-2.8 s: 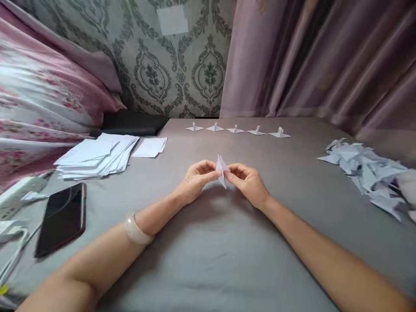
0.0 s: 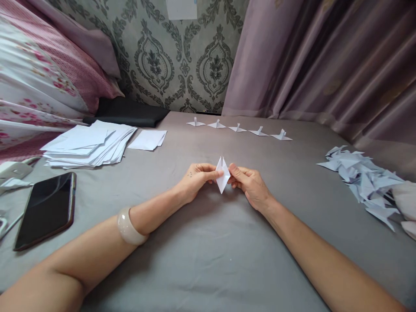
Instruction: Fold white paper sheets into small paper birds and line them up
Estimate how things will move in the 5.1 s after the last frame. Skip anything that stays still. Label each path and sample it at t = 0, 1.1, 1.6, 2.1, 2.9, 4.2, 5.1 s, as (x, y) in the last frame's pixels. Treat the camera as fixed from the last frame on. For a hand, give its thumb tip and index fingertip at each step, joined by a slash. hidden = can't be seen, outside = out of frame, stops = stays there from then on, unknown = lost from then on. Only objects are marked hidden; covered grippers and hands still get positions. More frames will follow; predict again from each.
white folded paper bird: (222, 174) (220, 184) (220, 182) (220, 182) (220, 182) (229, 173) (223, 176)
left hand: (226, 173)/(224, 176) (211, 187)/(221, 184) (217, 179)/(215, 183) (217, 179)/(214, 183) (212, 190)/(213, 192) (228, 173)/(221, 163) (218, 180)/(219, 180)
right hand: (229, 166)/(222, 175) (229, 189)/(221, 183) (227, 180)/(225, 185) (226, 180)/(227, 185) (231, 187)/(221, 186) (230, 175)/(231, 173) (230, 178)/(225, 179)

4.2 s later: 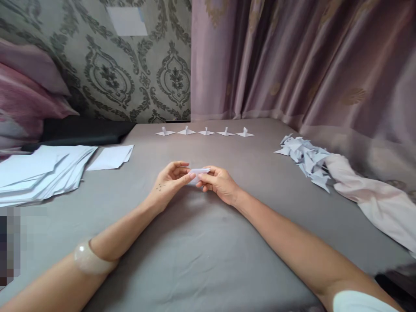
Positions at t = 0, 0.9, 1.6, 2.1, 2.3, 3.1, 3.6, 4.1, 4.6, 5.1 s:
left hand: (195, 175)/(189, 167) (189, 184)/(191, 183) (189, 185)/(189, 187) (190, 184)/(189, 187) (190, 184)/(189, 187) (190, 186)/(189, 184) (188, 197)/(189, 201) (195, 186)/(191, 184) (194, 182)/(190, 183) (192, 179)/(187, 177)
right hand: (197, 176)/(199, 174) (200, 179)/(196, 182) (199, 184)/(201, 189) (199, 184)/(201, 189) (198, 184)/(200, 188) (198, 185)/(201, 188) (204, 193)/(199, 195) (206, 194)/(200, 196) (204, 183)/(202, 175) (203, 179)/(198, 176)

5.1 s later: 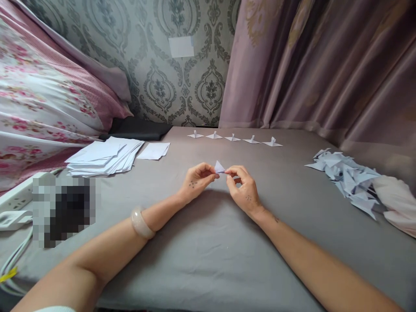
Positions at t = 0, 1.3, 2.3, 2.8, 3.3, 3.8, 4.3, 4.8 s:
white folded paper bird: (220, 168) (219, 186) (219, 186) (218, 185) (217, 187) (217, 187) (218, 187) (210, 179)
left hand: (220, 176)/(215, 174) (217, 184)/(221, 183) (218, 182)/(217, 186) (218, 183)/(219, 188) (217, 183)/(221, 185) (220, 182)/(221, 183) (221, 180)/(222, 184) (211, 172)/(212, 174)
right hand: (229, 178)/(225, 174) (223, 185)/(220, 186) (227, 185)/(223, 185) (220, 177)/(222, 185) (220, 182)/(220, 185) (220, 181)/(222, 182) (222, 182)/(227, 182) (226, 180)/(230, 183)

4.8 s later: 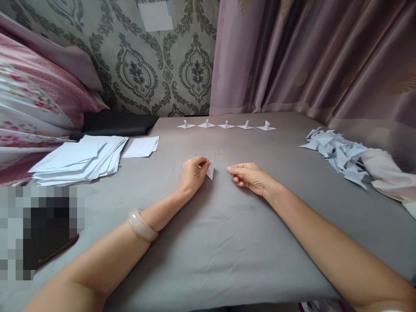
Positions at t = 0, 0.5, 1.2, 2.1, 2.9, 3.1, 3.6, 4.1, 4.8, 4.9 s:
white folded paper bird: (210, 171) (214, 167) (219, 172) (217, 178) (217, 178) (216, 177) (216, 178) (216, 178) (211, 169) (202, 161)
left hand: (210, 163)/(211, 165) (213, 169)/(208, 175) (212, 176)/(214, 178) (215, 173)/(217, 172) (215, 173)/(218, 173) (214, 174)/(217, 174) (215, 173)/(219, 173) (218, 172)/(220, 172) (211, 162)/(211, 164) (201, 156)/(202, 156)
right hand: (227, 170)/(231, 173) (225, 171)/(227, 175) (222, 174)/(222, 173) (222, 174)/(220, 173) (223, 175)/(219, 174) (217, 169)/(219, 176) (219, 173)/(220, 175) (221, 173)/(222, 174) (225, 168)/(230, 170) (225, 169)/(229, 171)

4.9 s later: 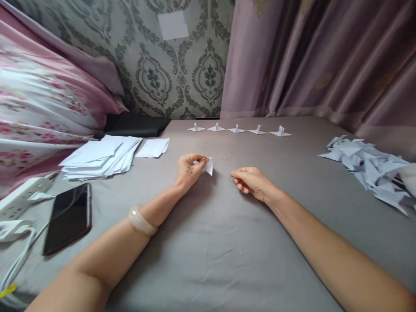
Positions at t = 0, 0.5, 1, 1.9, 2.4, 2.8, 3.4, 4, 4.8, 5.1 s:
white folded paper bird: (208, 166) (192, 161) (190, 159) (214, 135) (250, 143) (195, 135) (186, 133) stops
left hand: (207, 160)/(208, 160) (193, 160)/(189, 153) (187, 161)/(185, 161) (211, 135)/(210, 136) (246, 143)/(244, 145) (192, 135)/(189, 137) (184, 133)/(181, 135) (173, 133)/(173, 130) (97, 150)/(91, 146) (117, 156)/(105, 147)
right hand: (232, 175)/(235, 178) (230, 176)/(233, 180) (229, 177)/(233, 181) (228, 174)/(224, 178) (230, 187)/(226, 189) (227, 182)/(222, 184) (226, 177)/(223, 181) (225, 176)/(223, 181) stops

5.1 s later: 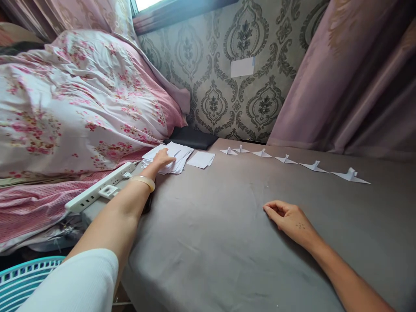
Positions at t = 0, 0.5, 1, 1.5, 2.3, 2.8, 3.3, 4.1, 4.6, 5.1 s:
small white paper sheet: (201, 159) (201, 159) (206, 158) (205, 158) (201, 158) (238, 172) (262, 207) (261, 202) stops
left hand: (175, 160)/(170, 151) (194, 158)/(190, 150) (204, 163)/(204, 161) (202, 164)/(196, 165) (194, 155)/(193, 158) (233, 160)/(228, 167) (257, 196)/(255, 198) (250, 200)/(243, 205) (246, 201)/(241, 201) (249, 207)/(263, 209)
right hand: (266, 208)/(264, 212) (267, 209)/(264, 212) (268, 209)/(264, 212) (267, 209)/(265, 212) (268, 206)/(268, 209) (271, 204)/(268, 204) (286, 222)/(267, 209) (275, 209)/(278, 217) (275, 209)/(281, 217) (278, 214)/(262, 208)

